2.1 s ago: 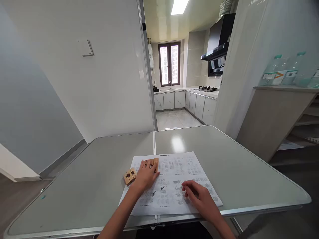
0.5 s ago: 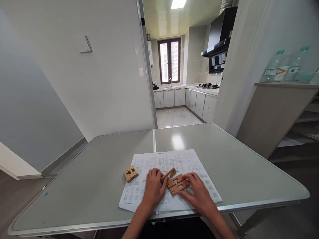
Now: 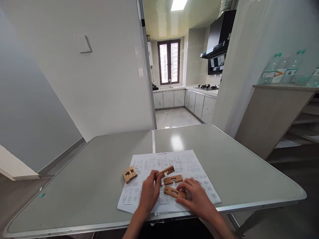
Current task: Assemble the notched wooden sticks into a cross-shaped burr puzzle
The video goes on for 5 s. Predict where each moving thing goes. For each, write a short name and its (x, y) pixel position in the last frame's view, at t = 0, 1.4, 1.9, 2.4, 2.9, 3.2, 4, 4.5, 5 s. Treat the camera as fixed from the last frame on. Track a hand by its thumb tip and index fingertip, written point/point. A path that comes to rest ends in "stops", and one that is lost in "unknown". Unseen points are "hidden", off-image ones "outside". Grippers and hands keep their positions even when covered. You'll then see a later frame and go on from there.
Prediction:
dark flat wooden piece with side notch: (165, 171) (178, 181) (175, 182) (174, 182) (175, 179) (171, 178) (165, 175) (164, 175) (172, 171)
dark flat wooden piece with side notch: (173, 179) (173, 179) (173, 179) (173, 179) (173, 179) (173, 179) (174, 179) (180, 177) (184, 179)
dark flat wooden piece with slot: (174, 193) (184, 172) (181, 175) (177, 178) (174, 183) (170, 182) (164, 181) (163, 179) (170, 176)
left hand: (162, 175)/(162, 178) (178, 184)/(179, 188) (176, 184)/(176, 188) (176, 184)/(176, 188) (175, 184)/(176, 188) (170, 183)/(173, 188) (164, 181)/(165, 188) (162, 181)/(165, 188) (170, 177)/(172, 185)
right hand: (177, 198)/(178, 193) (190, 179)/(184, 174) (188, 182)/(181, 172) (184, 187)/(177, 175) (182, 193)/(173, 180) (183, 192)/(178, 181) (183, 185)/(178, 178) (187, 180)/(185, 181) (189, 184)/(186, 185)

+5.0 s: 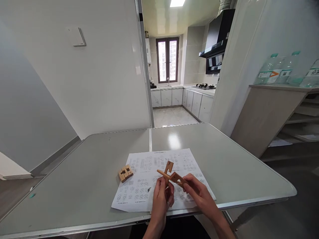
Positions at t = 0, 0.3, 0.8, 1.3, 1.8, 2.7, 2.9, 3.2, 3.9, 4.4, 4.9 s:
dark flat wooden piece with side notch: (168, 171) (169, 170) (171, 172) (176, 173) (178, 173) (181, 179) (182, 180) (183, 181) (185, 158) (189, 153) (189, 152)
dark flat wooden piece with side notch: (178, 180) (178, 182) (176, 182) (178, 181) (179, 181) (179, 185) (178, 185) (177, 184) (184, 158) (188, 153) (188, 153)
dark flat wooden piece with slot: (166, 175) (169, 176) (169, 176) (173, 177) (175, 178) (182, 184) (183, 186) (183, 186) (186, 159) (190, 153) (190, 153)
left hand: (165, 176)/(168, 184) (168, 176)/(170, 183) (168, 176)/(172, 181) (175, 181)/(178, 186) (175, 182)/(178, 185) (180, 189)/(185, 192) (180, 192)/(184, 198) (180, 190)/(183, 197) (183, 189)/(183, 201) (187, 192)/(188, 203) (185, 193)/(186, 205)
right hand: (185, 183)/(182, 184) (184, 183)/(180, 185) (184, 182)/(180, 181) (184, 180)/(181, 179) (184, 180)/(182, 181) (185, 183)/(184, 184) (184, 184)/(183, 186) (185, 182)/(185, 185) (191, 158)/(191, 161) (194, 152)/(195, 155) (195, 159)/(198, 157)

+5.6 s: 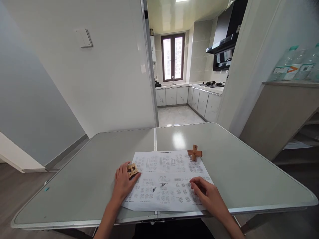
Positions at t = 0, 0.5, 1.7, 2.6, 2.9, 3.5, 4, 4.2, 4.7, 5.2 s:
light notched wooden stick: (129, 173) (129, 173) (128, 174) (167, 185) (181, 188) (177, 188) (175, 188) (181, 191) (191, 200) (189, 201)
light notched wooden stick: (132, 171) (132, 171) (131, 172) (173, 184) (185, 188) (186, 190) (186, 190) hidden hidden hidden
light notched wooden stick: (135, 169) (135, 169) (135, 170) (177, 183) (189, 187) (190, 189) (193, 190) (191, 195) (192, 201) (191, 199)
left hand: (138, 172)/(131, 163) (138, 172)/(132, 163) (138, 173)/(130, 163) (178, 194)/(173, 172) (191, 200)/(186, 177) (182, 202)/(177, 176) (163, 177)/(180, 181) (171, 179)/(189, 183) (182, 189)/(197, 194) (186, 194)/(193, 201)
right hand: (191, 183)/(190, 186) (192, 182)/(190, 186) (192, 181)/(191, 185) (193, 180)/(191, 184) (193, 180)/(191, 182) (187, 202)/(184, 178) (189, 204)/(187, 177) (186, 211)/(187, 181) (189, 219)/(186, 185) (193, 209)/(185, 187)

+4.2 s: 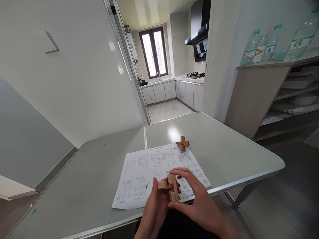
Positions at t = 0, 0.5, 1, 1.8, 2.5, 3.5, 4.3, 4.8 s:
light notched wooden stick: (164, 186) (172, 193) (171, 193) (156, 182) (172, 191) (173, 194) (173, 203) (187, 162)
light notched wooden stick: hidden hidden hidden (173, 180) (174, 188) (175, 188) (175, 201) (188, 162)
light notched wooden stick: (173, 188) (175, 193) (175, 191) (153, 180) (170, 187) (170, 193) (172, 200) (186, 161)
left hand: (156, 176)/(175, 176) (166, 184)/(182, 185) (171, 187)/(180, 192) (156, 177)/(161, 183) (166, 180)/(172, 185) (182, 209)/(177, 179) (175, 214)/(177, 186) (137, 185)/(134, 175)
right hand: (172, 203)/(170, 175) (176, 210)/(170, 179) (180, 200)/(169, 181) (175, 190)/(170, 171) (177, 186)/(170, 180) (177, 194)/(171, 187) (179, 192)/(175, 202) (192, 158)/(192, 163)

